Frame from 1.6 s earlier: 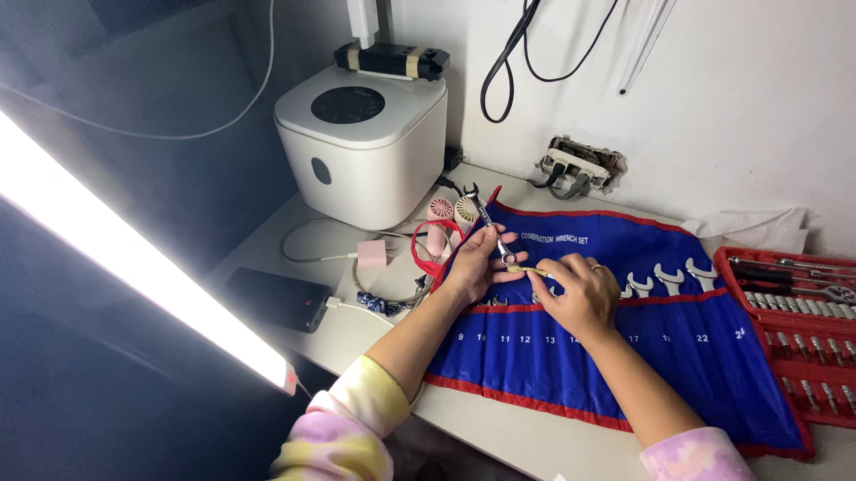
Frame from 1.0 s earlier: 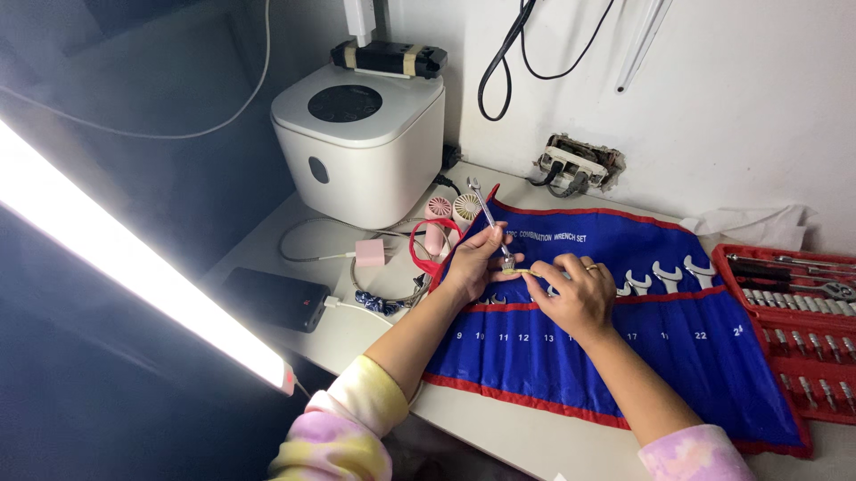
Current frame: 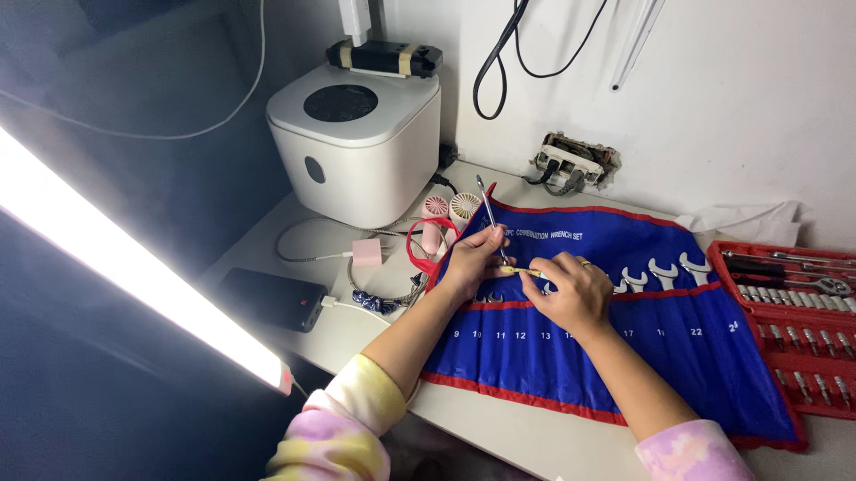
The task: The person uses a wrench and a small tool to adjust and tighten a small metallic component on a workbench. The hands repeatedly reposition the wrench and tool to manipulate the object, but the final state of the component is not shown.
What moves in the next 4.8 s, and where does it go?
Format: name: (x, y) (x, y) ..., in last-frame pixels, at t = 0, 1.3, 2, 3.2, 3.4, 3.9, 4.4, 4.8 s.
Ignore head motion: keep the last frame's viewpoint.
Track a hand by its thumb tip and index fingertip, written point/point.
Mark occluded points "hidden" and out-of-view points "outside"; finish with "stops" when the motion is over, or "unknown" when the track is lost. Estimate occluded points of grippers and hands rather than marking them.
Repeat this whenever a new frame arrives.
small silver combination wrench: (494, 222) (495, 227) (525, 243) (507, 227) (496, 223) (492, 228) (492, 227) (501, 227)
yellow and light blue toothbrush: (531, 273) (534, 271) (560, 253) (544, 267) (542, 268) (539, 266) (538, 272) (551, 258)
left hand: (497, 231)/(506, 232) (491, 230)/(508, 234) (515, 251)/(534, 248) (507, 239)/(516, 230) (498, 232)/(507, 224) (501, 239)/(503, 226) (501, 241)/(503, 225) (507, 243)/(511, 227)
right hand: (524, 271)/(535, 268) (525, 269)/(538, 267) (547, 247)/(557, 246) (535, 264)/(548, 268) (532, 264)/(549, 267) (530, 265)/(545, 263) (529, 271)/(543, 271) (541, 255)/(553, 254)

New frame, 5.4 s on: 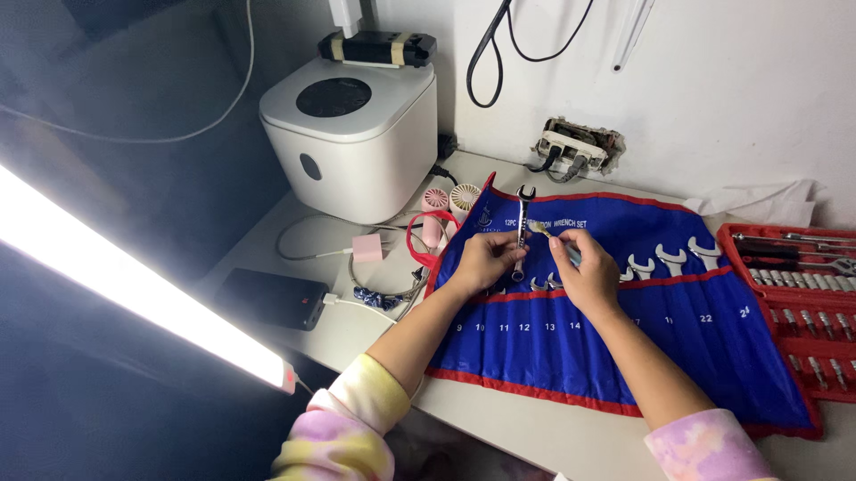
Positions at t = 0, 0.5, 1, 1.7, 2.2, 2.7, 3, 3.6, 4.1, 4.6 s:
small silver combination wrench: (522, 234) (525, 240) (522, 248) (532, 249) (533, 250) (532, 257) (528, 261) (518, 270) stops
yellow and light blue toothbrush: (560, 242) (563, 244) (562, 246) (572, 229) (566, 230) (559, 237) (552, 242) (535, 253) stops
left hand: (521, 253)/(525, 235) (525, 261)/(529, 234) (524, 270)/(526, 247) (527, 275)/(535, 254) (528, 278)/(535, 252) (529, 288)/(528, 262) (517, 257)/(511, 222) (492, 255)/(480, 251) (492, 251)/(486, 253) (487, 246)/(491, 244)
right hand: (552, 241)/(561, 240) (554, 240)/(562, 240) (552, 242)/(560, 241) (549, 231)/(557, 199) (540, 234)/(550, 207) (535, 244)/(541, 216) (531, 252)/(535, 227) (521, 258)/(523, 247) stops

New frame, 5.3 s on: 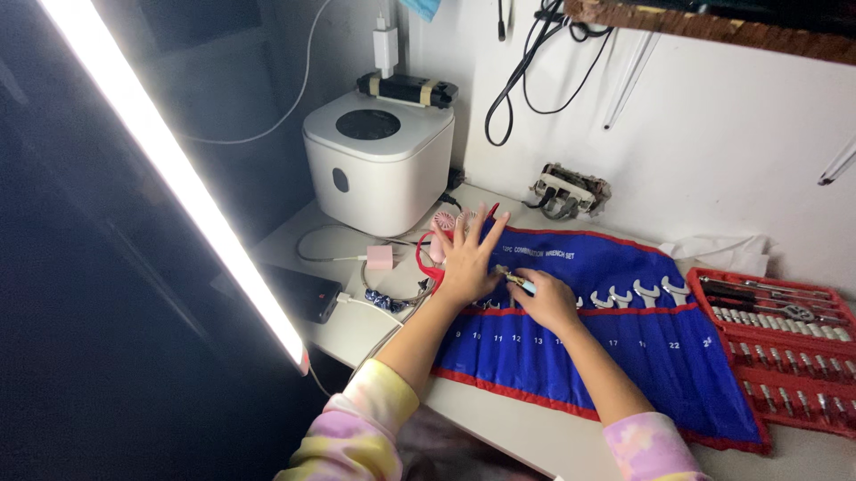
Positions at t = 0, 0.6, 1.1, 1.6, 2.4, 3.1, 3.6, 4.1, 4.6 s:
silver combination wrench: (532, 305) (532, 305) (532, 305) (532, 305) (528, 302) (524, 299) (520, 292) (518, 292) (518, 274)
yellow and light blue toothbrush: (522, 282) (523, 284) (533, 280) (539, 289) (525, 296) (528, 283) (523, 296) (518, 293) (522, 280)
left hand: (497, 276)/(503, 220) (496, 269)/(506, 247) (508, 290)/(499, 240) (508, 294)/(507, 277) (509, 308)/(508, 289) (509, 301)/(510, 262) (494, 284)/(507, 269) (488, 282)/(503, 275) (502, 275)/(503, 248)
right hand: (509, 287)/(517, 273) (512, 289)/(518, 266) (526, 282)/(529, 271) (527, 306)/(536, 293) (521, 311)/(532, 302) (520, 286)/(532, 273) (517, 310)/(538, 308) (514, 310)/(535, 309) (516, 287)/(528, 294)

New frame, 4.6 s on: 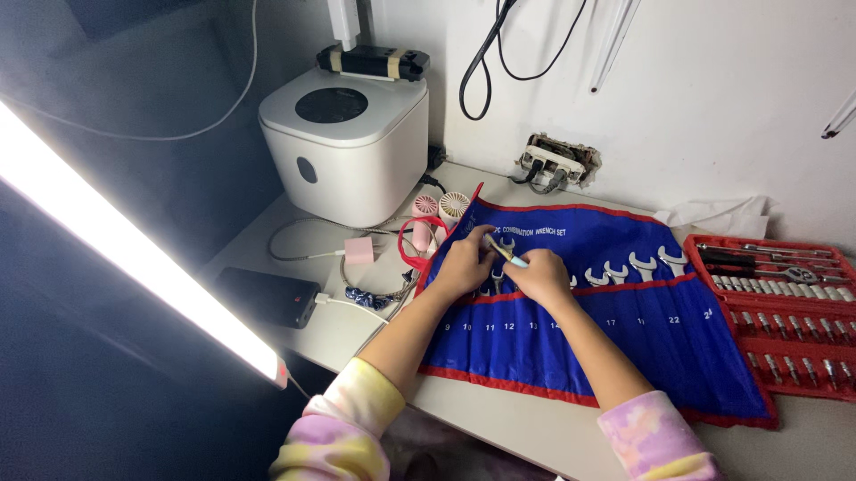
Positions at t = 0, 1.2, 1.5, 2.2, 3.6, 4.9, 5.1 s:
silver combination wrench: (508, 254) (485, 220) stops
right hand: (507, 266)/(519, 272) (512, 258)/(515, 253) (511, 266)/(514, 259) (506, 268)/(510, 266) (510, 261)/(514, 259) (502, 270)/(513, 270) (503, 267)/(514, 269)

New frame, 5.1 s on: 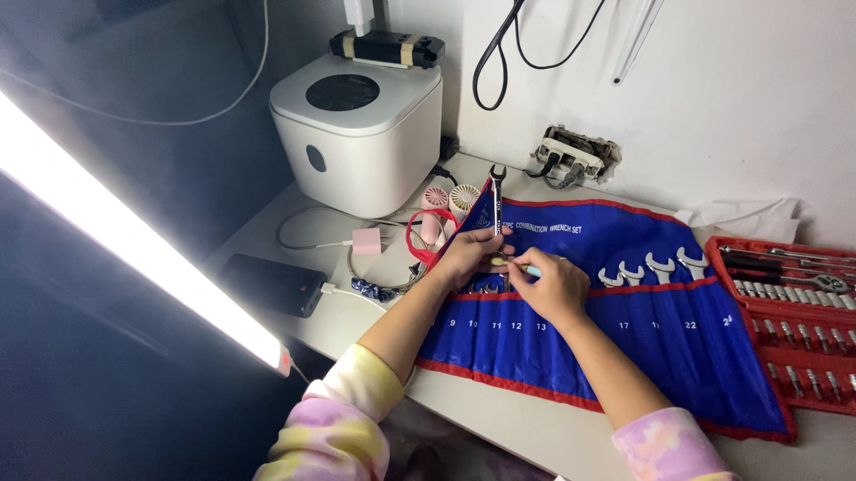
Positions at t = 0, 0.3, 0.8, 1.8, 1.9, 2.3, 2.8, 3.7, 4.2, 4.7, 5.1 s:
silver combination wrench: (498, 218) (497, 216) (497, 217) (496, 217) (496, 217) (497, 218) (477, 199) (481, 201) (482, 202) (485, 204) (489, 207)
yellow and light blue toothbrush: (526, 267) (529, 263) (525, 269) (525, 270) (522, 272) (521, 273) (574, 238) (546, 260) (533, 279) (553, 255) (566, 239)
left hand: (498, 237)/(509, 233) (498, 237)/(509, 234) (496, 238)/(508, 233) (497, 238)/(509, 233) (498, 237)/(509, 233) (499, 238)/(510, 233) (480, 221)/(492, 215) (481, 225)/(493, 217) (481, 225)/(494, 219) (485, 229)/(496, 222) (489, 233)/(499, 224)
right hand: (509, 264)/(521, 267) (515, 259)/(524, 260) (508, 265)/(518, 268) (509, 266)/(519, 268) (508, 267)/(518, 269) (507, 272)/(517, 271) (580, 237)/(571, 237) (527, 263)/(537, 250) (526, 281)/(519, 274) (536, 250)/(537, 241) (551, 245)/(557, 237)

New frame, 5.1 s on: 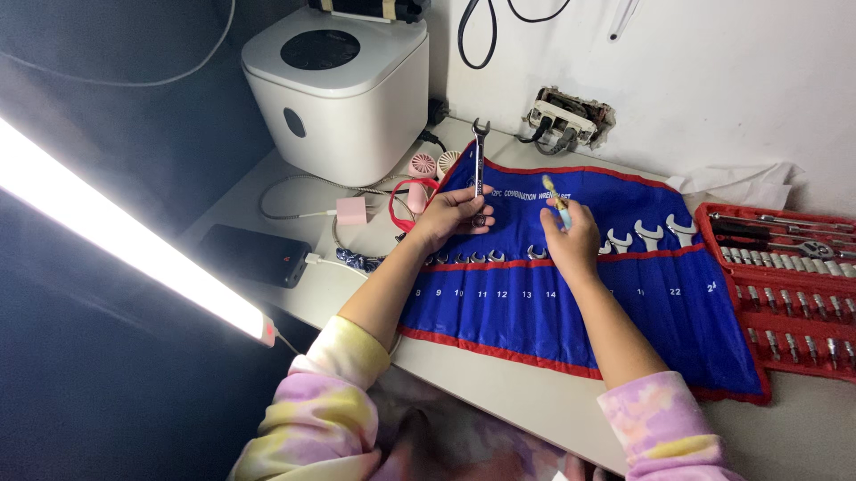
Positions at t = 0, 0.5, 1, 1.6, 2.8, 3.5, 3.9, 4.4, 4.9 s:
yellow and light blue toothbrush: (559, 204) (519, 227) (517, 228) (517, 229) (516, 231) (518, 228) (517, 229) (511, 239) (513, 240)
right hand: (543, 211)/(550, 203) (511, 223)/(524, 230) (506, 226)/(523, 233) (505, 226)/(521, 234) (501, 228)/(519, 237) (505, 225)/(524, 235) (503, 225)/(522, 235) (495, 235)/(514, 244) (497, 234)/(516, 245)

